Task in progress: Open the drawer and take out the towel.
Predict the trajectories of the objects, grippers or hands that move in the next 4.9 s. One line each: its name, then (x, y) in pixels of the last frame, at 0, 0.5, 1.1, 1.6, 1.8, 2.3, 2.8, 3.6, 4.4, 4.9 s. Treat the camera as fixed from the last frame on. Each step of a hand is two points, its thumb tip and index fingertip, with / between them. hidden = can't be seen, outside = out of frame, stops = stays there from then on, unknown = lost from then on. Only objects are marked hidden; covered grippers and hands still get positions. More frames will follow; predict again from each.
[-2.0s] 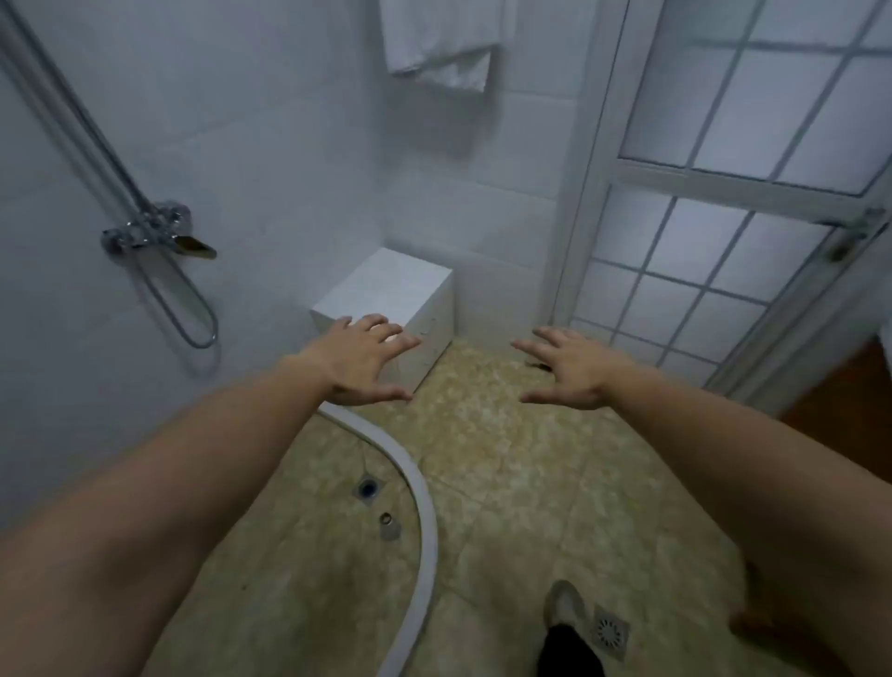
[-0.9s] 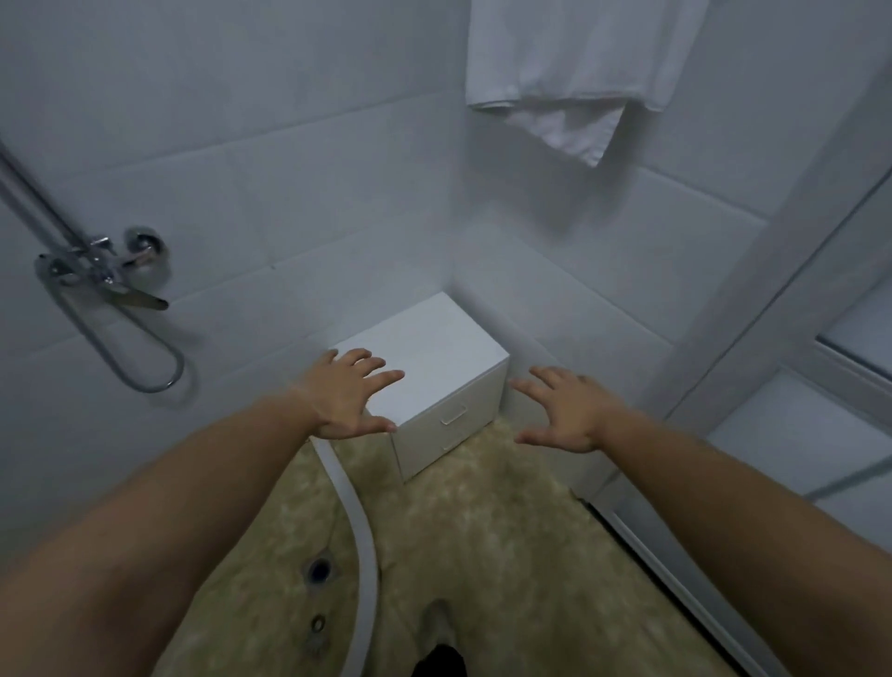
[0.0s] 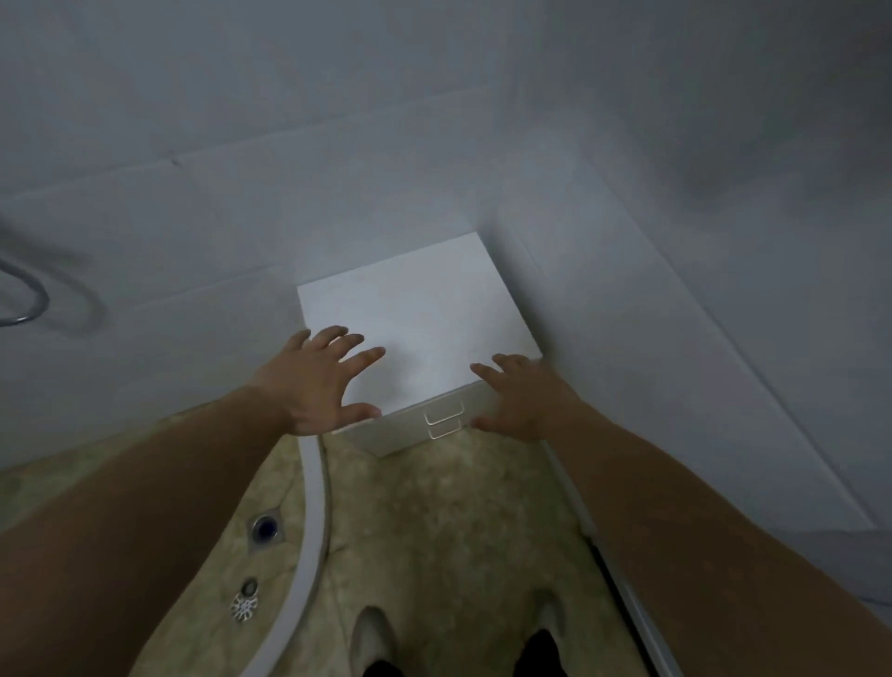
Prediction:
white wooden drawer: (442, 412) (442, 412) (444, 406) (460, 436) (461, 448) (460, 456) (460, 456) (460, 456) (460, 456) (452, 448)
white hand towel: hidden hidden hidden (435, 432) (435, 432) (453, 437) (457, 445) (419, 353) stops
left hand: (382, 404)/(383, 339) (417, 385)/(416, 346) (415, 388)/(420, 356) (416, 391)/(420, 358) (416, 391)/(419, 360) (442, 445)/(437, 416) (449, 470)/(447, 420) (405, 362)/(403, 325) (384, 423)/(366, 369) (367, 365)/(367, 347)
right hand: (469, 420)/(475, 360) (438, 440)/(438, 400) (426, 447)/(435, 420) (448, 490)/(452, 461) (453, 509)/(453, 475) (463, 461)/(466, 415) (474, 462)/(457, 418) (440, 357)/(429, 328) (469, 508)/(448, 447) (451, 482)/(437, 428)

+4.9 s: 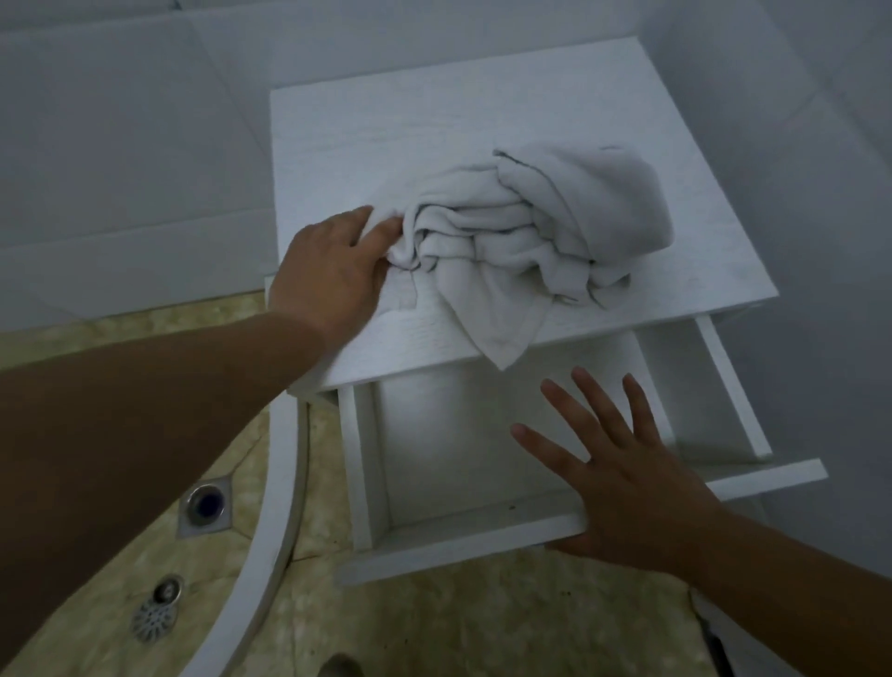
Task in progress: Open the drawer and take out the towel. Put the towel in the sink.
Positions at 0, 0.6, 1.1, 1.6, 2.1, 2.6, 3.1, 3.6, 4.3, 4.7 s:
white wooden drawer: (537, 461) (527, 386) (515, 379) (515, 379) (515, 379) (515, 379) (515, 379) (515, 379) hidden hidden
white hand towel: (530, 235) (508, 208) (508, 208) (501, 228) (509, 227) (530, 206) hidden hidden hidden hidden
left hand: (385, 257)/(390, 220) (424, 267)/(406, 185) (431, 276)/(407, 189) (434, 282)/(406, 191) (464, 255)/(405, 184) (440, 248)/(442, 201) unknown
right hand: (541, 548)/(520, 418) (516, 407)/(527, 290) (517, 305)/(566, 176) (532, 352)/(545, 189) (524, 337)/(538, 196) (569, 251)/(566, 183) unknown

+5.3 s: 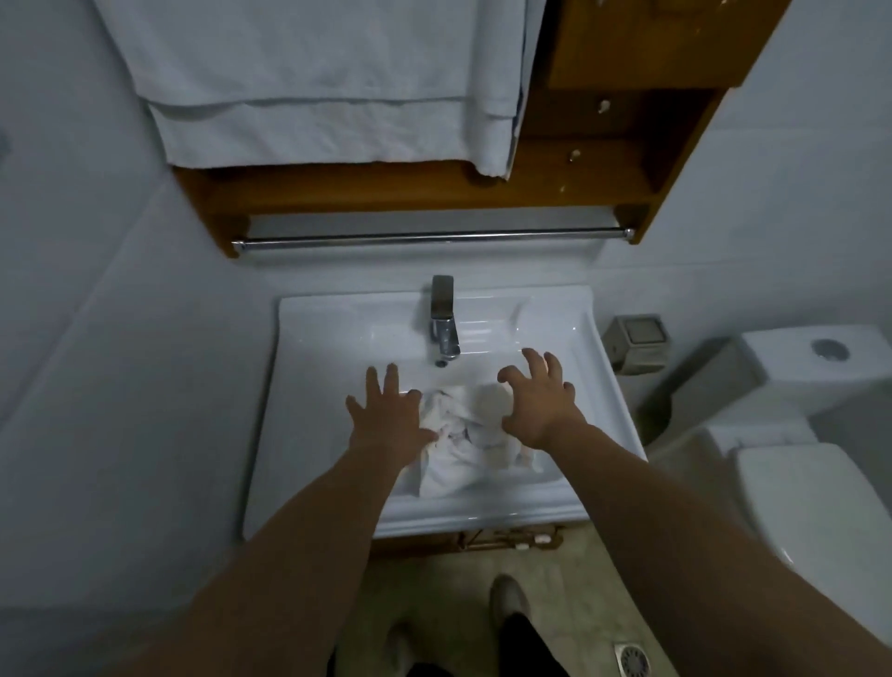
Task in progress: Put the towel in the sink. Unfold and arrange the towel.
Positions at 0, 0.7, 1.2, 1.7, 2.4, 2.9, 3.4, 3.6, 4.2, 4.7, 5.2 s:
white hand towel: (471, 436) (474, 431) (457, 435) (462, 428) (482, 334) (453, 282) (422, 267) (444, 263) (455, 231) (472, 258) (445, 243)
left hand: (435, 427)/(415, 389) (457, 442)/(428, 405) (449, 440)/(429, 412) (460, 427)/(442, 393) (474, 263)/(451, 268) (456, 182)/(426, 192) (409, 152)/(387, 172) (364, 133)/(339, 155) (372, 135)/(352, 121) (477, 151)/(458, 165) (402, 169)/(379, 170)
right hand: (509, 418)/(500, 373) (497, 438)/(496, 412) (477, 432)/(480, 420) (476, 415)/(477, 415) (475, 258)/(477, 262) (452, 175)/(452, 175) (493, 222)/(488, 227) (530, 222)/(524, 227) (547, 154)/(542, 166) (469, 154)/(486, 164) (509, 163)/(519, 182)

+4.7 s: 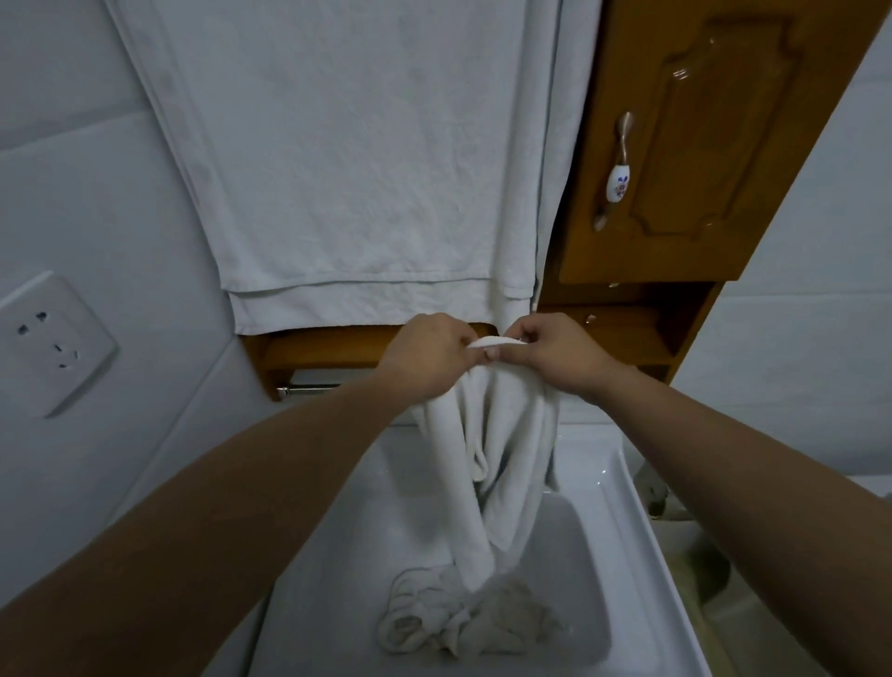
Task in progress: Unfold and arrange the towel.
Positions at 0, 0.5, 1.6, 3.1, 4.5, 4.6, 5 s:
white hand towel: (488, 447) (463, 426) (434, 422) (430, 453) (446, 452) (453, 448) (449, 458)
left hand: (494, 347)/(478, 353) (428, 355)/(408, 357) (423, 331)/(415, 333) (455, 350)/(455, 318) (434, 371)/(446, 371) (437, 374)/(449, 370) (439, 375)/(441, 350)
right hand: (486, 351)/(503, 356) (524, 354)/(533, 369) (486, 404)/(493, 405) (441, 387)/(429, 386) (445, 382)/(433, 360) (438, 379)/(436, 367) (439, 378)/(444, 376)

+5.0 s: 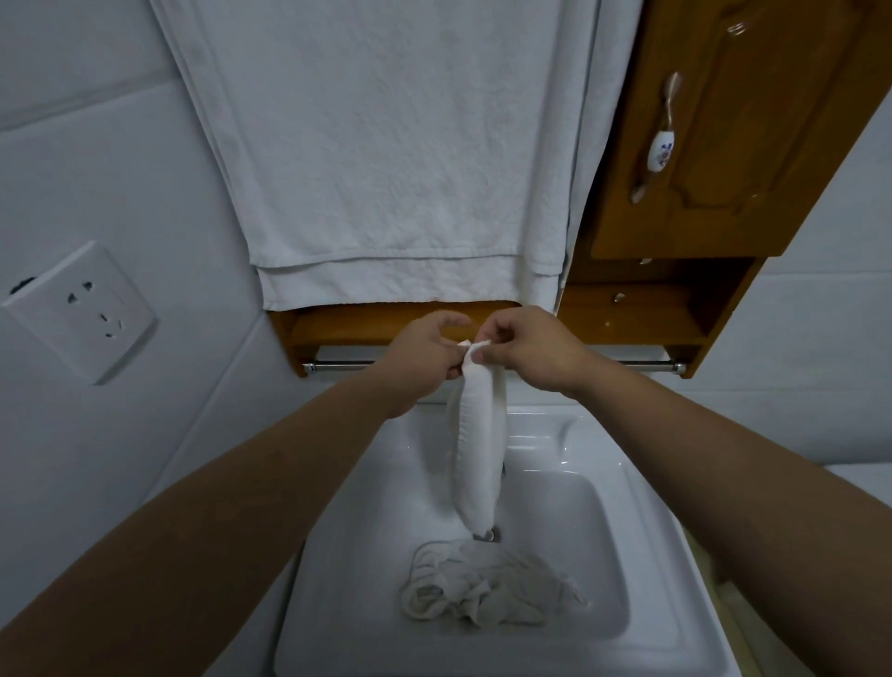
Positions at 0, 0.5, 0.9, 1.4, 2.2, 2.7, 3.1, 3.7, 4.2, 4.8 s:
white hand towel: (478, 433) (494, 452) (480, 433) (453, 426) (471, 418) (419, 434) (456, 483) (474, 425) (498, 455) (497, 410)
left hand: (469, 351)/(469, 326) (490, 372)/(476, 329) (468, 335)/(479, 338) (396, 274)/(405, 276) (359, 314)/(364, 291) (459, 327)/(465, 322) (473, 347)/(461, 309) (462, 337)/(466, 333) (483, 372)/(492, 361) (484, 447)/(488, 425)
right hand: (469, 353)/(475, 351) (473, 363)/(487, 361) (478, 381)/(479, 358) (519, 459)/(521, 454) (603, 351)/(597, 350) (470, 364)/(474, 312) (447, 378)/(445, 363) (483, 301)/(469, 317) (474, 291)/(466, 314) (549, 227)/(526, 231)

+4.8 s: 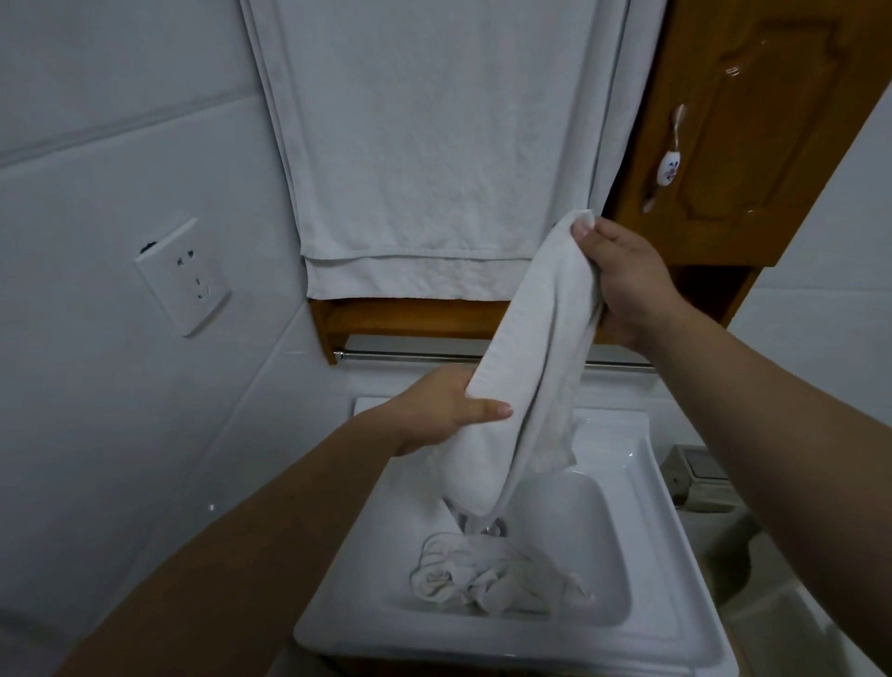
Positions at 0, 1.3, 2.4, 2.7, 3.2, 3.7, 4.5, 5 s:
white hand towel: (523, 377) (522, 368) (490, 410) (479, 431) (489, 431) (477, 445) (485, 469) (480, 452)
left hand: (511, 408)/(513, 394) (419, 341)/(423, 340) (439, 331)/(405, 369) (480, 336)/(474, 364) (476, 336)/(481, 363) (480, 348)/(486, 370) (472, 357)/(485, 385) (457, 345)/(476, 360)
right hand: (574, 223)/(554, 226) (653, 256)/(651, 254) (559, 307)/(555, 335) (491, 313)/(479, 328) (499, 321)/(487, 321) (486, 353)/(473, 341) (481, 366)/(476, 359) (501, 350)/(490, 377)

